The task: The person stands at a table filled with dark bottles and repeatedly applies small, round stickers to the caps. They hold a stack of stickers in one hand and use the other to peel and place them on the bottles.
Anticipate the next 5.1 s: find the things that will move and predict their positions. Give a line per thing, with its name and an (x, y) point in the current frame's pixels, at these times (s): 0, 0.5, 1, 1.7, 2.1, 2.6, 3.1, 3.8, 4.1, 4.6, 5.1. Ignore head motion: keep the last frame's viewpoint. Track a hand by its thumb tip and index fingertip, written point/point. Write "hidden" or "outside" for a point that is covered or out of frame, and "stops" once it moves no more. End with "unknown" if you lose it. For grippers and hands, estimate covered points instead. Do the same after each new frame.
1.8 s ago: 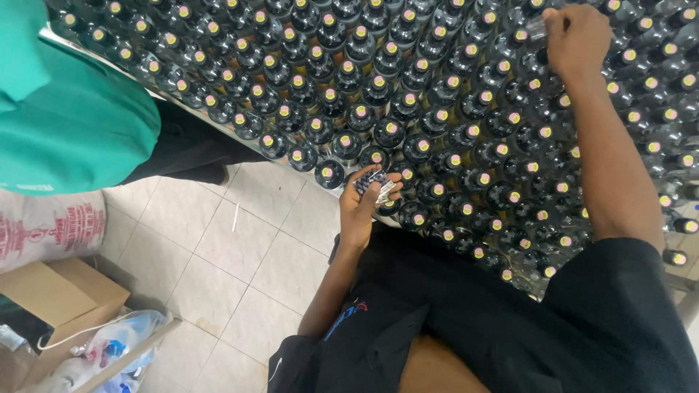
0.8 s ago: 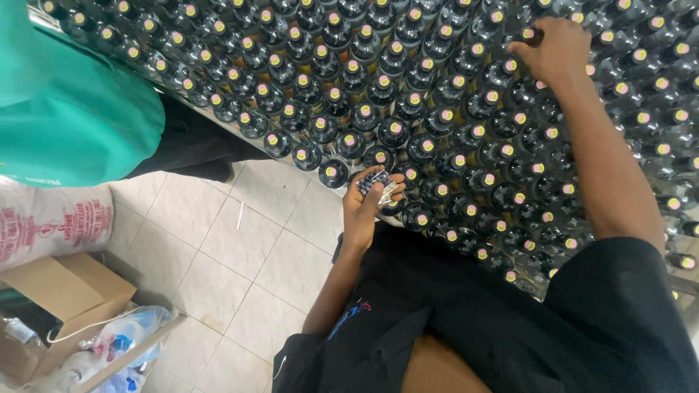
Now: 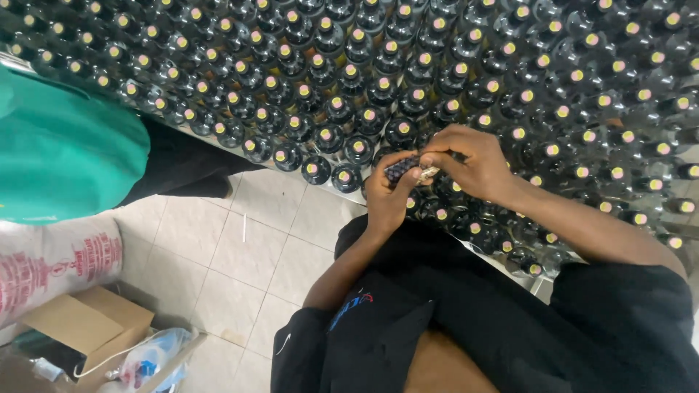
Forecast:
stack of patterned plastic seals: (407, 169) (380, 173) (365, 177) (364, 178) (364, 177) (360, 177) (362, 178) (366, 177) (383, 168) (414, 174) (415, 171)
clear plastic cap seal: hidden (487, 58) (477, 60) (476, 61) (464, 67) (469, 70) (467, 69) (468, 68) (462, 71) hidden hidden
left hand: (421, 171)/(414, 153) (393, 171)/(393, 158) (375, 174)/(375, 162) (376, 174)/(375, 162) (376, 173)/(375, 160) (371, 174)/(371, 161) (374, 174)/(373, 162) (376, 174)/(377, 161) (395, 167)/(395, 149) (408, 174)/(413, 144) (410, 176)/(412, 152)
right hand: (426, 156)/(422, 154) (499, 46)/(512, 64) (482, 41)/(513, 64) (481, 44)/(506, 65) (454, 61)/(486, 80) (457, 80)/(473, 60) (455, 84)/(458, 57) (454, 82)/(464, 56) (449, 91)/(457, 50) (422, 162)/(416, 156) (429, 158)/(426, 152)

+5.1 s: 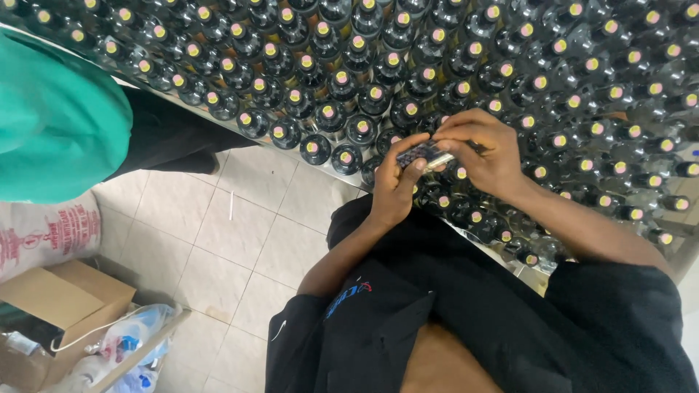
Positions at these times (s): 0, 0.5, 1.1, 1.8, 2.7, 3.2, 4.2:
stack of patterned plastic seals: (423, 155) (384, 156) (377, 158) (377, 156) (371, 158) (374, 159) (402, 142)
clear plastic cap seal: hidden outside (502, 12) (499, 13) (499, 15) (498, 15) hidden
left hand: (417, 160)/(420, 134) (386, 157)/(390, 138) (379, 159)/(380, 139) (379, 157)/(381, 138) (374, 161)/(375, 141) (378, 161)/(378, 141) (402, 144)/(401, 127)
right hand: (438, 141)/(436, 135) outside/(565, 9) outside/(535, 17) (483, 28)/(504, 14) (484, 33)/(500, 4) (478, 28)/outside (445, 105)/(445, 105)

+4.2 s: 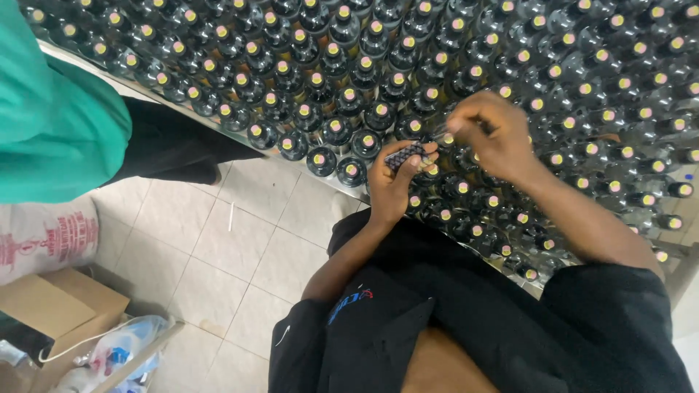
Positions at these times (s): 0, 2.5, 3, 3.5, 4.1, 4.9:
stack of patterned plastic seals: (406, 156) (349, 169) (369, 163) (400, 157) (422, 159) (387, 166)
clear plastic cap seal: (440, 128) outside outside hidden hidden hidden
left hand: (406, 158)/(405, 142) (356, 164)/(351, 156) (378, 160)/(374, 151) (412, 157)/(410, 149) (432, 162)/(428, 146) (400, 163)/(398, 157)
right hand: (449, 122)/(449, 122) outside outside unknown

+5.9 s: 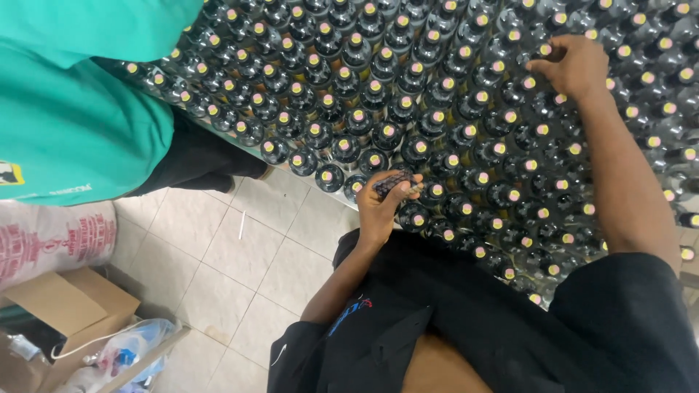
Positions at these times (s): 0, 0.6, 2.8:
stack of patterned plastic seals: (394, 183) (418, 176) (393, 186)
left hand: (408, 183)/(407, 175) (427, 177)/(424, 162) (409, 185)/(407, 177)
right hand: (527, 60)/(551, 63) (438, 178)/(439, 163) unknown

